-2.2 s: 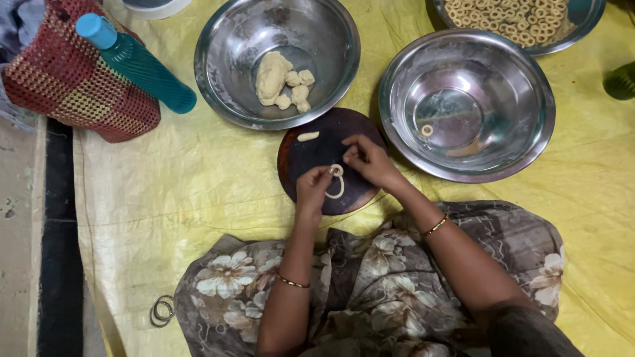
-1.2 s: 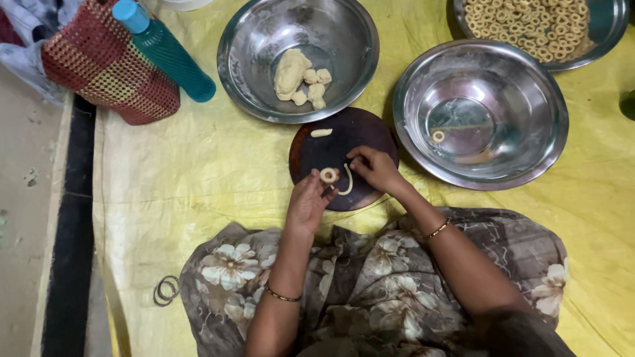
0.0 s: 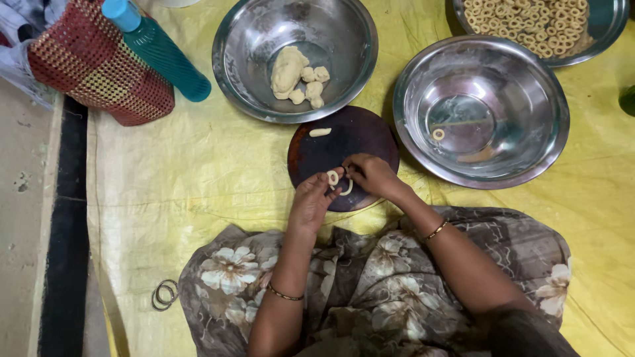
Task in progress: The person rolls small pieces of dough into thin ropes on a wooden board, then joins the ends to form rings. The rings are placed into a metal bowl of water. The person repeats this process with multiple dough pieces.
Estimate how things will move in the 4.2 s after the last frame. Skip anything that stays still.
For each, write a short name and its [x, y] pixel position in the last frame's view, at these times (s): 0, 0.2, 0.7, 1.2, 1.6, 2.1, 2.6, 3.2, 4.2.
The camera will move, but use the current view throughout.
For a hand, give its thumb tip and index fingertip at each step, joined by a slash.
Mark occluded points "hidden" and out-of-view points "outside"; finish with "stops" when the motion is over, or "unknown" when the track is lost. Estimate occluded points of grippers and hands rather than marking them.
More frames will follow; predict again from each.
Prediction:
small dough ring: [332, 178] [331, 178] [335, 182] [331, 176] [330, 169] [339, 162] [383, 133] [448, 143] [448, 146]
right hand: [351, 175]/[347, 165] [350, 176]/[347, 165] [349, 176]/[346, 164] [349, 174]/[345, 163] [343, 165]/[343, 152] [344, 167]/[345, 162] [390, 135]/[391, 128] [450, 142]/[453, 141] [451, 144]/[459, 134]

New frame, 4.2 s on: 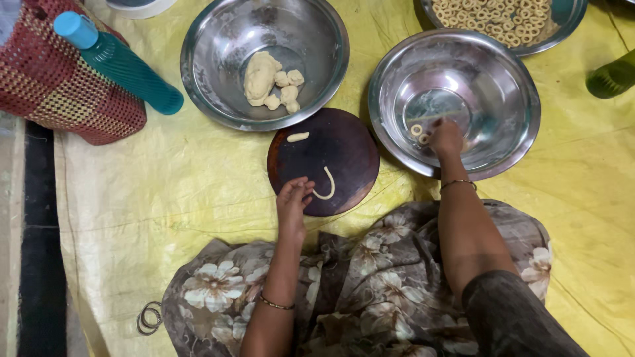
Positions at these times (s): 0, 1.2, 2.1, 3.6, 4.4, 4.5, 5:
thin dough rope: [331, 191] [331, 191] [331, 189] [324, 173] [326, 189] [328, 187] [329, 192]
left hand: [301, 182]/[306, 180] [292, 181]/[299, 184] [314, 184]/[311, 175] [321, 176]/[326, 173] [321, 183]/[327, 186] [322, 184]/[327, 187] [326, 188]/[330, 191]
right hand: [427, 136]/[434, 124] [408, 111]/[406, 102] [344, 174]/[340, 169] [330, 182]/[332, 175] [329, 180]/[347, 176] [334, 168]/[344, 169] [336, 189]/[325, 186]

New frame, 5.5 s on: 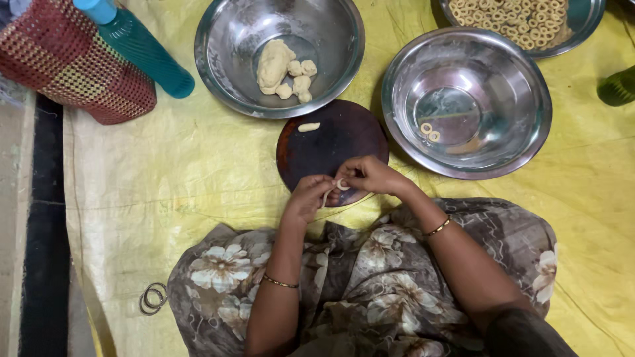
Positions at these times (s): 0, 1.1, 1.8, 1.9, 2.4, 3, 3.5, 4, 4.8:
thin dough rope: [340, 184] [340, 168] [336, 175] [334, 173] [338, 173] [326, 174] stops
left hand: [334, 180]/[338, 184] [323, 166]/[324, 161] [332, 172]/[333, 171] [331, 171]/[332, 170] [332, 174]/[335, 174] [314, 162]/[326, 165] stops
right hand: [342, 184]/[340, 181] [345, 167]/[342, 151] [342, 174]/[337, 158] [343, 174]/[337, 157] [343, 166]/[340, 152] [346, 160]/[343, 149] [345, 162]/[342, 151] stops

